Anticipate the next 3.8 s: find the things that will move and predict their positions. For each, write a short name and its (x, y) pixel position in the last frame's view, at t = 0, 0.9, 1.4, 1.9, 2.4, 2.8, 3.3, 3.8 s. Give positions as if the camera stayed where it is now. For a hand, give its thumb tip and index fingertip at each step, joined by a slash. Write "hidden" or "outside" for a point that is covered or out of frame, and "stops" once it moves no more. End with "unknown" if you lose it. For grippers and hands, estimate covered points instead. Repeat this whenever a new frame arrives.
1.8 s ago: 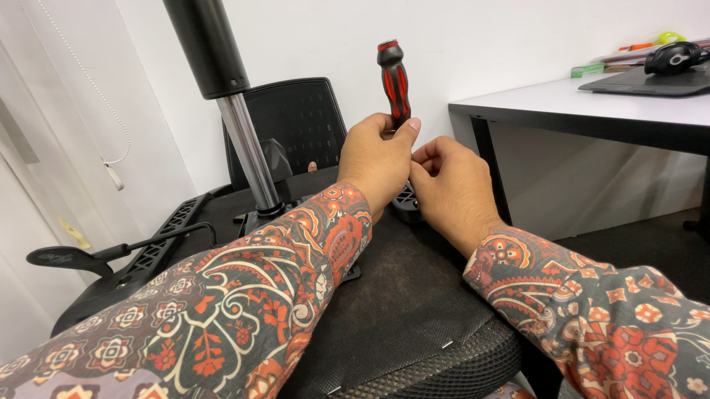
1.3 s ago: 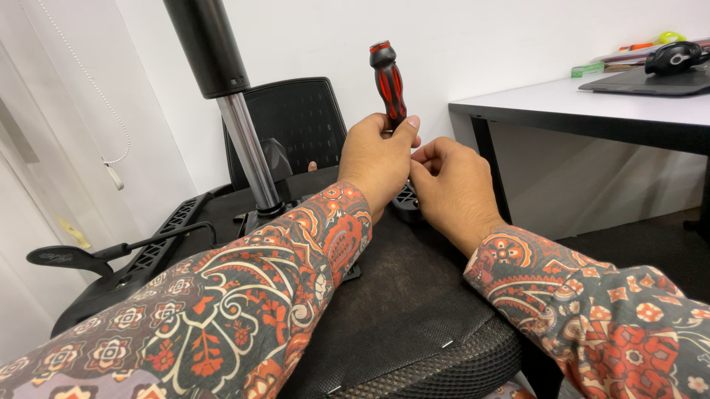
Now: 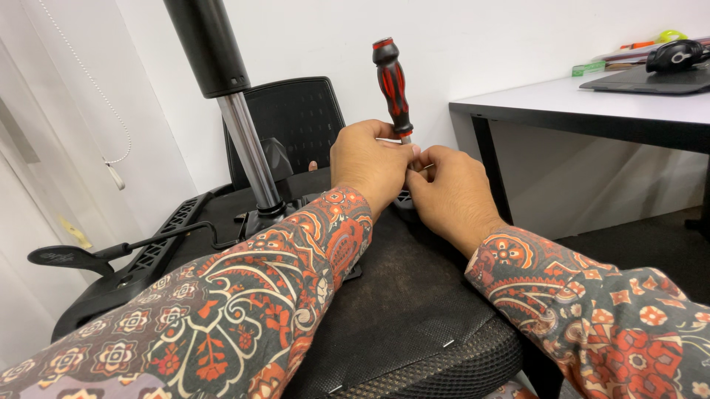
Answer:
left hand: (415, 148)/(405, 141) (419, 157)/(402, 146) (423, 156)/(415, 161) (427, 154)/(418, 165) (425, 151)/(416, 163) (420, 132)/(403, 133) (428, 123)/(414, 141) (426, 118)/(416, 132)
right hand: (411, 170)/(418, 171) (413, 177)/(417, 185) (413, 176)/(417, 188) (416, 175)/(420, 188) (415, 176)/(416, 184) (411, 177)/(415, 175) (411, 168)/(422, 174) (415, 169)/(426, 171)

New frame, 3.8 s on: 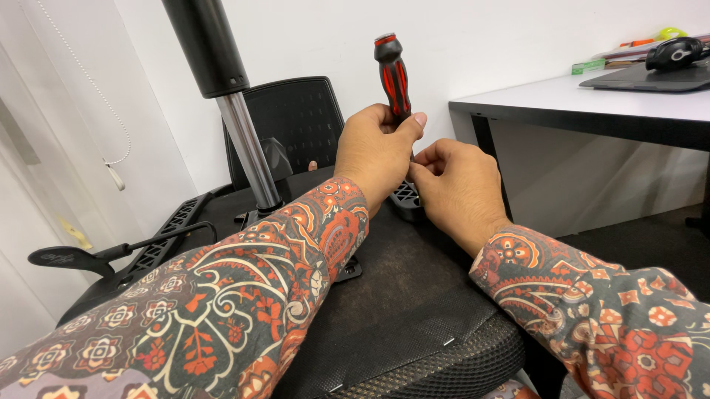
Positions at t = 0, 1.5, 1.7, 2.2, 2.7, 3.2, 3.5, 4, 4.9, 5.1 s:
red and black screwdriver: (403, 111) (406, 111) (404, 112) (398, 115) (392, 118) (390, 116) (386, 119) (379, 122) (371, 119) (354, 136)
left hand: (422, 118)/(412, 132) (426, 116)/(413, 124) (426, 117)/(416, 134) (422, 119)/(415, 135) (417, 121)/(412, 139) (410, 122)/(407, 137) (411, 142)/(400, 140) (409, 146)/(387, 143) (399, 140)/(384, 136) (384, 153)/(370, 167)
right hand: (412, 168)/(422, 170) (412, 165)/(422, 170) (411, 168)/(410, 174) (406, 165)/(407, 169) (405, 166)/(407, 165) (405, 164)/(408, 164) (407, 170)/(413, 167) (397, 177)/(410, 179) (418, 188)/(409, 175) (416, 191)/(419, 176)

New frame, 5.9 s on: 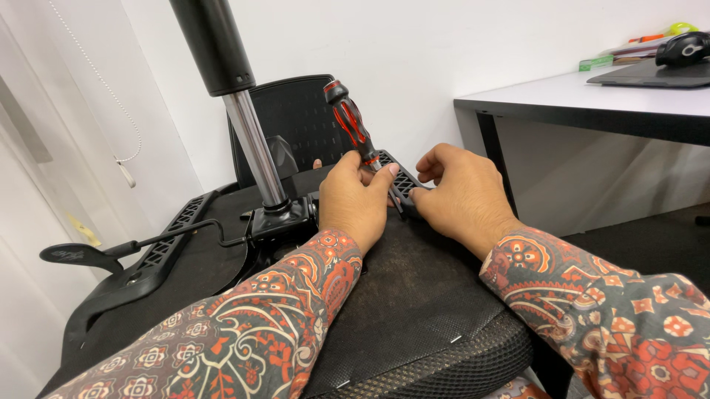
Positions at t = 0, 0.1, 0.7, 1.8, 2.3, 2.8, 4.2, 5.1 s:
right hand: (417, 191)/(426, 172) (418, 195)/(428, 178) (422, 195)/(423, 177) (415, 199)/(429, 173) (421, 191)/(420, 172) (415, 193)/(410, 171) (420, 195)/(423, 174) (423, 191)/(423, 173)

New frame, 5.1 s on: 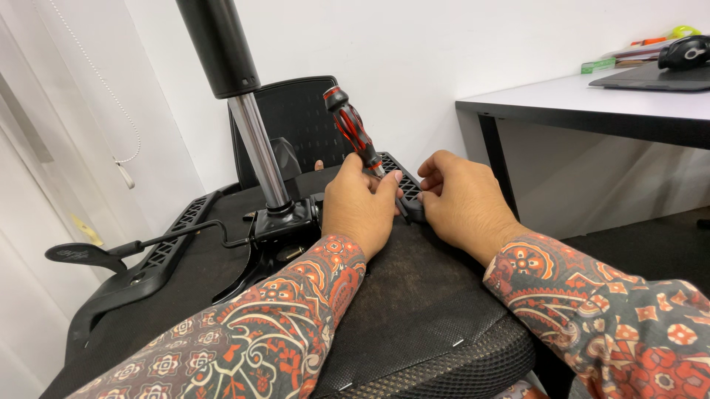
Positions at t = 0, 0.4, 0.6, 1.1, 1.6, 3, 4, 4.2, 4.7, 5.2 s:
red and black screwdriver: (369, 155) (370, 155) (370, 155) (363, 155) (365, 155) (368, 155) (350, 146) (354, 151) (349, 156) (340, 176)
left hand: (399, 173)/(381, 179) (399, 172)/(382, 179) (400, 172)/(382, 180) (394, 167)/(381, 172) (396, 168)/(383, 175) (393, 159)/(382, 174) (352, 147)/(369, 169) (354, 150)/(368, 166) (270, 167)/(263, 187) (275, 212)/(256, 193)
right hand: (427, 192)/(427, 174) (422, 197)/(431, 179) (428, 190)/(428, 174) (430, 191)/(431, 174) (429, 191)/(427, 173) (430, 177)/(416, 162) (362, 166)/(350, 181) (354, 168)/(351, 184) (334, 153)/(356, 196) (334, 191)/(337, 203)

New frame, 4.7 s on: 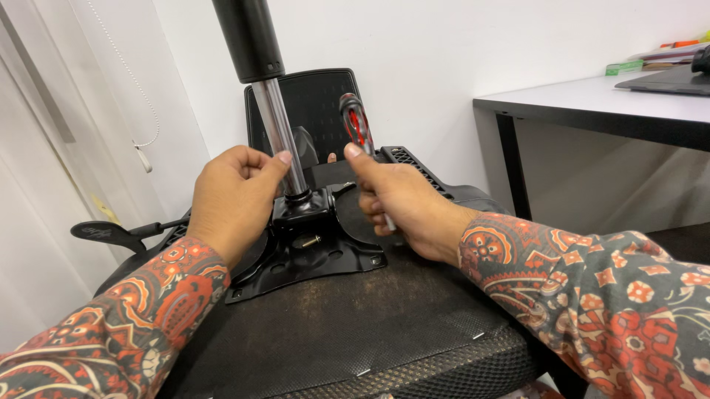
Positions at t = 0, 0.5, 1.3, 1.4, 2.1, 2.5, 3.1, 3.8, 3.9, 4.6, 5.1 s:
red and black screwdriver: (365, 150) (355, 170) (344, 192) (342, 195) (341, 189) (353, 205) (348, 200) (375, 186) (384, 189) (414, 195) (350, 128)
black office chair with gas lift column: (302, 212) (302, 212) (302, 212) (302, 212) (302, 212) (302, 212) (304, 209) (322, 199) (332, 200) (353, 202) (329, 214)
left hand: (285, 159)/(276, 179) (288, 204)/(269, 185) (237, 231)/(212, 217) (238, 240)/(212, 225) (288, 242)/(261, 257) (283, 235)/(265, 255) (289, 231)/(263, 242) (308, 225)/(283, 242) (318, 225)/(294, 239) (339, 234)/(307, 248) (271, 154)/(282, 183)
right hand: (350, 147)/(371, 190) (348, 185)/(350, 197) (311, 209)/(336, 213) (310, 216)/(338, 216) (311, 203)/(326, 205) (332, 238)/(354, 218) (340, 225)/(353, 218) (369, 216)/(375, 209) (373, 218)/(382, 212) (383, 222)/(398, 218) (319, 130)/(331, 145)

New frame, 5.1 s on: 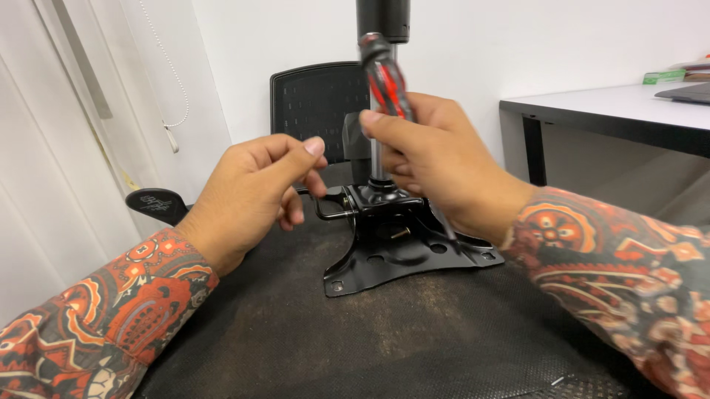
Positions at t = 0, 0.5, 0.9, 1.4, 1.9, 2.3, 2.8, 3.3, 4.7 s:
red and black screwdriver: (403, 120) (264, 160) (223, 136) (172, 142) (178, 170) (169, 173) (222, 140) (264, 113) (289, 144)
left hand: (316, 142)/(323, 173) (236, 121)/(256, 165) (212, 87)/(234, 121) (145, 89)/(177, 111) (249, 139)/(241, 157) (229, 155)/(210, 158) (247, 175)/(241, 169) (238, 177)/(234, 169) (244, 202)/(244, 198)
right hand: (370, 119)/(380, 137) (239, 148)/(239, 172) (200, 122)/(195, 153) (286, 159)/(262, 149) (252, 161)/(261, 98) (229, 167)/(234, 126) (228, 120)/(228, 148) (279, 59)/(287, 78) (299, 96)/(308, 111)

